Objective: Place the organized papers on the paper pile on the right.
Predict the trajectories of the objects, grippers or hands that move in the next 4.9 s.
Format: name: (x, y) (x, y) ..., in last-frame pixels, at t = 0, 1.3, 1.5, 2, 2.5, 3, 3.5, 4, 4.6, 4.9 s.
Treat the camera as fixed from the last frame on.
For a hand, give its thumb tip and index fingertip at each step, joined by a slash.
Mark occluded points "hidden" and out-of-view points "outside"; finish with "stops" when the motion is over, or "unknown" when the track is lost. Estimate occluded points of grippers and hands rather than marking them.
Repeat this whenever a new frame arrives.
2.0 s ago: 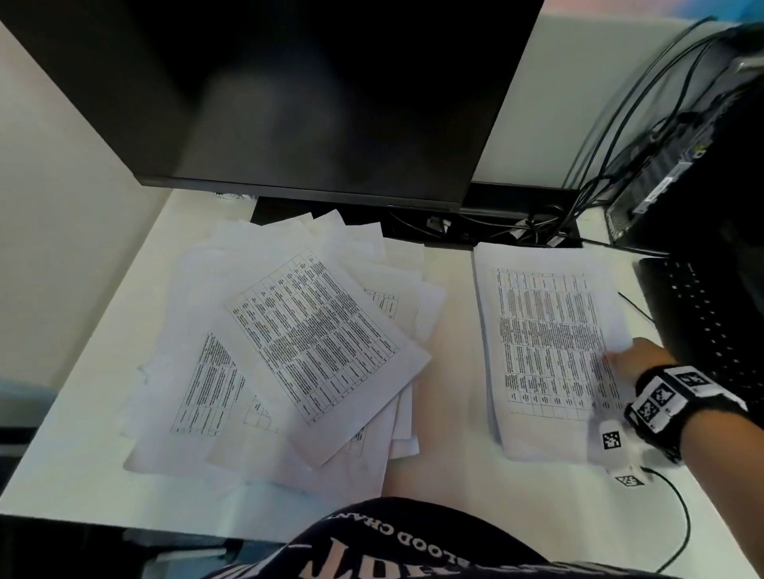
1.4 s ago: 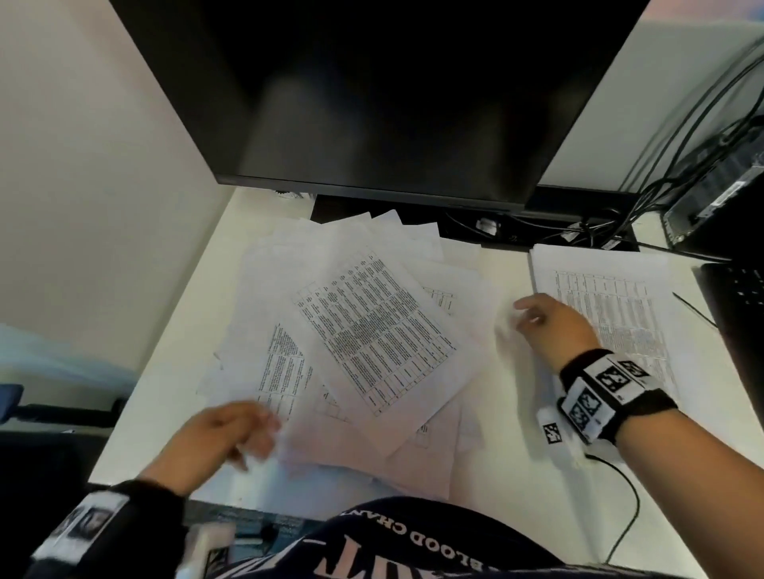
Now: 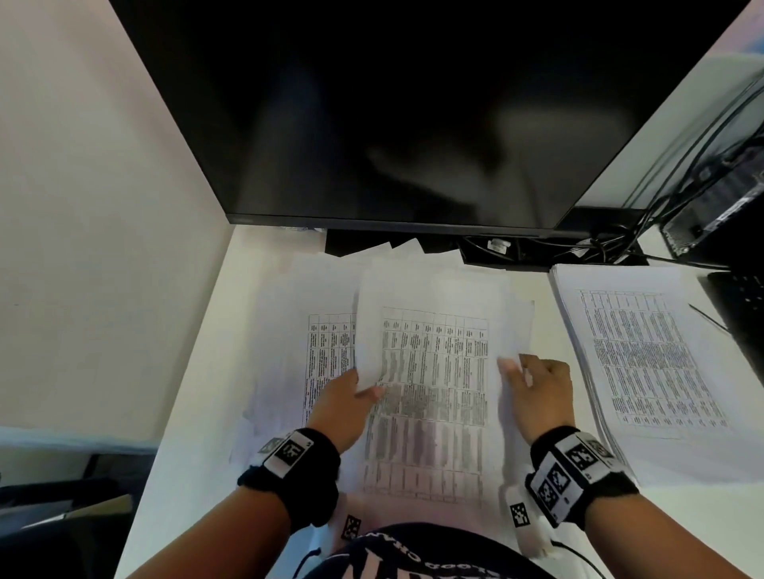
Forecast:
sheaf of printed papers: (427, 402) (368, 403) (391, 412) (381, 422) (377, 394) (410, 415) (387, 382) (436, 388) (439, 264) (420, 290)
left hand: (383, 380)/(379, 382) (309, 367)/(306, 359) (353, 369)/(352, 341) (331, 389)/(332, 380) (331, 349)/(334, 320) (366, 361)/(369, 352) (331, 343)/(320, 349) (386, 369)/(363, 348) (343, 270)/(333, 224) (334, 277)/(307, 239)
right hand: (509, 360)/(514, 356) (506, 345)/(513, 353) (467, 344)/(462, 352) (488, 371)/(482, 370) (495, 352)/(488, 354) (521, 381)/(513, 366) (492, 369)/(509, 356) (500, 346)/(504, 371) (512, 266)/(529, 264) (490, 290)/(499, 262)

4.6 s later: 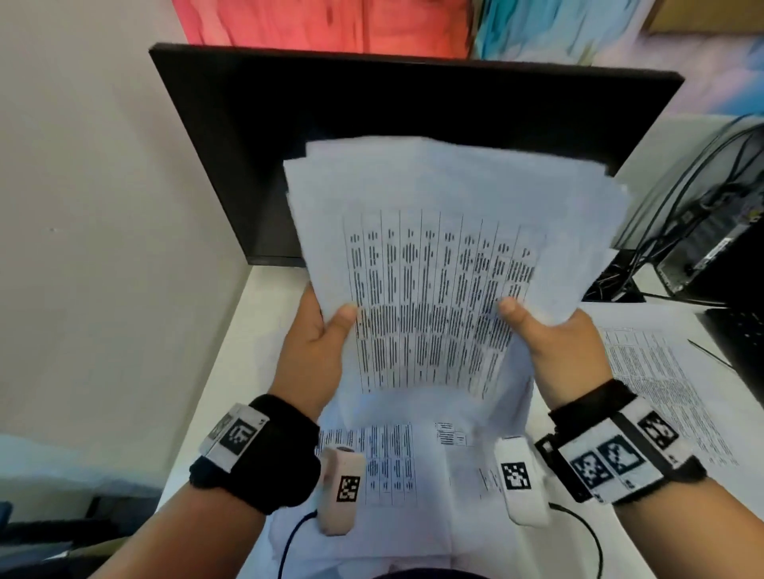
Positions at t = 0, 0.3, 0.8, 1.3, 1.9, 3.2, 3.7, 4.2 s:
sheaf of printed papers: (436, 298) (418, 323) (415, 332) (415, 328) (446, 336) hidden hidden (655, 397)
left hand: (349, 304)/(340, 264) (340, 308)/(317, 276) (328, 306)/(316, 284) (355, 330)/(343, 309) (374, 337)/(378, 314) unknown
right hand: (497, 299)/(513, 297) (477, 319)/(485, 295) (470, 311)/(480, 282) (449, 333)/(465, 312) (514, 362)/(506, 340) unknown

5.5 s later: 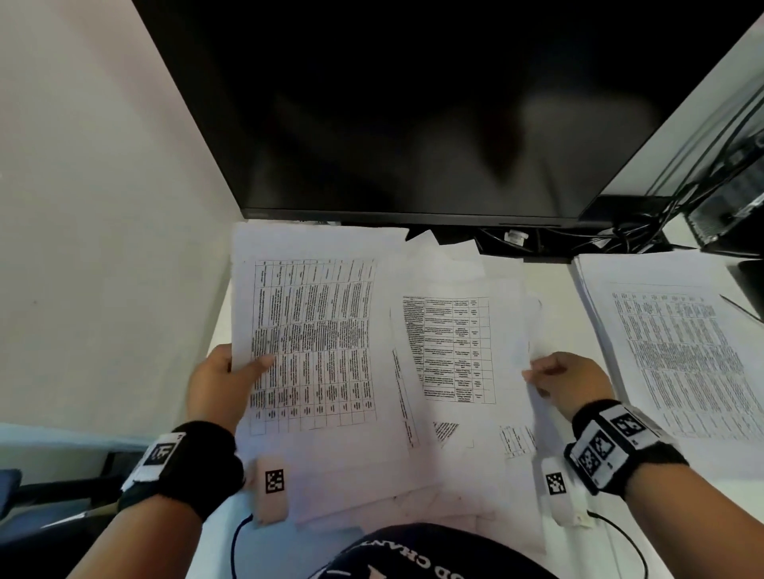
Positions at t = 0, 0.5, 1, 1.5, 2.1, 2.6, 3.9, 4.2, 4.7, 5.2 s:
sheaf of printed papers: (313, 341) (373, 405) (377, 414) (388, 428) (401, 384) (414, 353) (396, 393) (399, 356) (430, 393) (433, 339)
left hand: (270, 351)/(261, 340) (335, 377)/(337, 361) (338, 369)/(346, 370) (354, 386)/(367, 380) (371, 341)/(375, 340) (366, 306)/(361, 307) (347, 368)/(343, 348) (335, 336)/(339, 341) (365, 366)/(359, 354) (360, 328)/(364, 306)
right hand: (527, 374)/(531, 373) (509, 372)/(523, 364) (525, 341)/(537, 317) (512, 322)/(521, 317) (544, 286)/(538, 288) (574, 297)/(562, 293) (507, 363)/(505, 358) (527, 352)/(514, 341) (498, 352)/(507, 368) (509, 322)/(502, 315)

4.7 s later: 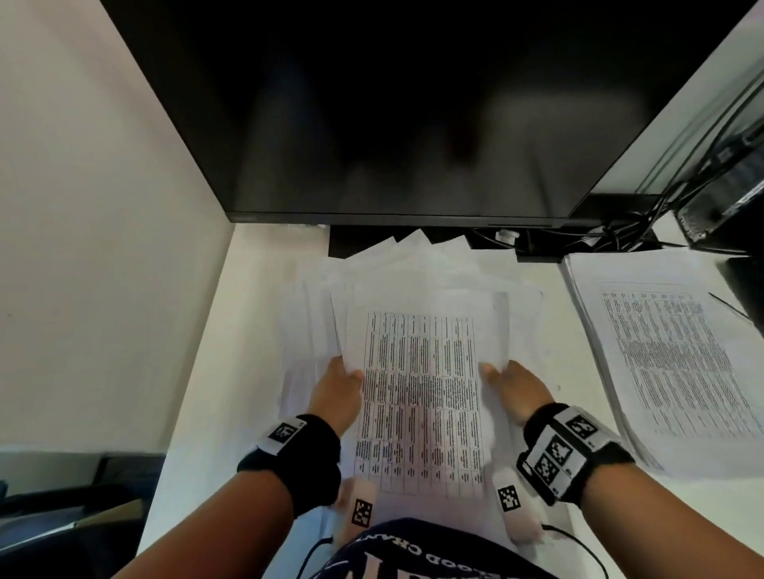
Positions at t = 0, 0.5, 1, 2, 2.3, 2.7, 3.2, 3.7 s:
sheaf of printed papers: (420, 396) (421, 338) (426, 285) (431, 290) (421, 291) (431, 295) (435, 272) (425, 271)
left hand: (355, 370)/(349, 358) (348, 333)/(353, 310) (346, 284)/(323, 240) (335, 286)/(335, 269) (335, 294)/(340, 279) (343, 302)/(357, 295) (341, 300)/(346, 284) (365, 300)/(364, 281)
right hand: (488, 354)/(498, 369) (498, 325)/(491, 318) (522, 300)/(536, 278) (549, 274)/(570, 235) (544, 219)/(577, 141) (594, 221)/(640, 181) (529, 288)/(539, 256) (520, 324)/(512, 304)

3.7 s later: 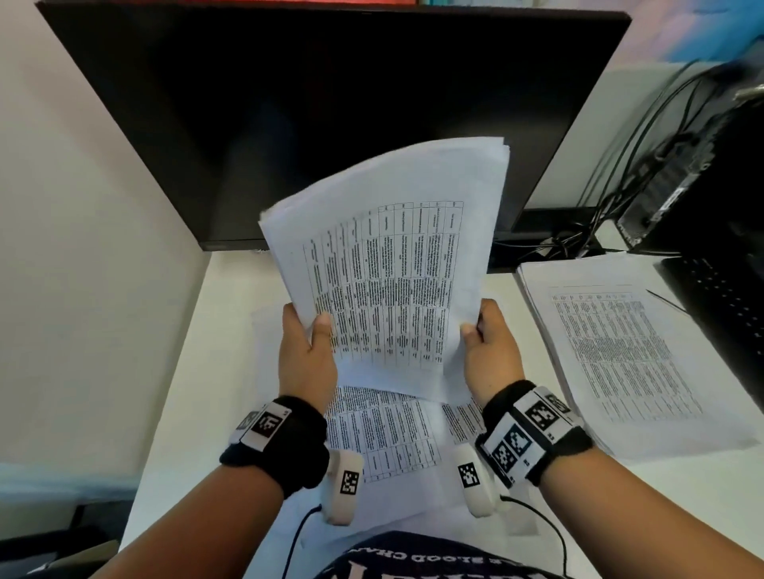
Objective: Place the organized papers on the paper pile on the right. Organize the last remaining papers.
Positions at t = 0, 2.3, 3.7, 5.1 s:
sheaf of printed papers: (388, 286) (616, 345) stops
sheaf of printed papers: (384, 430) (384, 430) (364, 406) (381, 412)

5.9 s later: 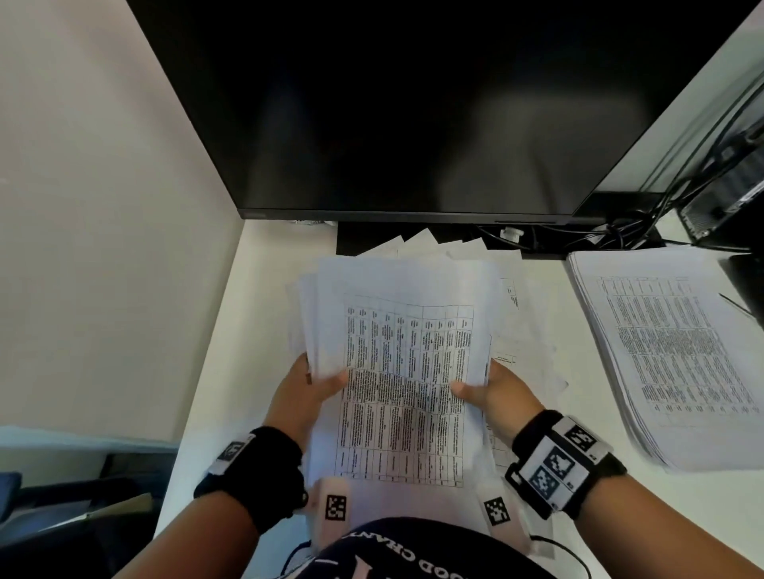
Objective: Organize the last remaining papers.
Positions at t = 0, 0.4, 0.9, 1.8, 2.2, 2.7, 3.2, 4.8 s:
sheaf of printed papers: (403, 392) (395, 432) (398, 438) (404, 342) (413, 349) (429, 288) (432, 285) hidden
left hand: (347, 373)/(331, 351) (299, 442)/(283, 434) (344, 435)/(338, 407) (339, 320)/(330, 317) (338, 324)/(336, 304) (344, 285)/(342, 263) (348, 306)/(344, 283) unknown
right hand: (447, 382)/(445, 359) (493, 362)/(473, 343) (466, 337)/(461, 315) (484, 337)/(471, 332) (499, 345)/(492, 354) (496, 294)/(506, 267) (492, 314)/(497, 287) unknown

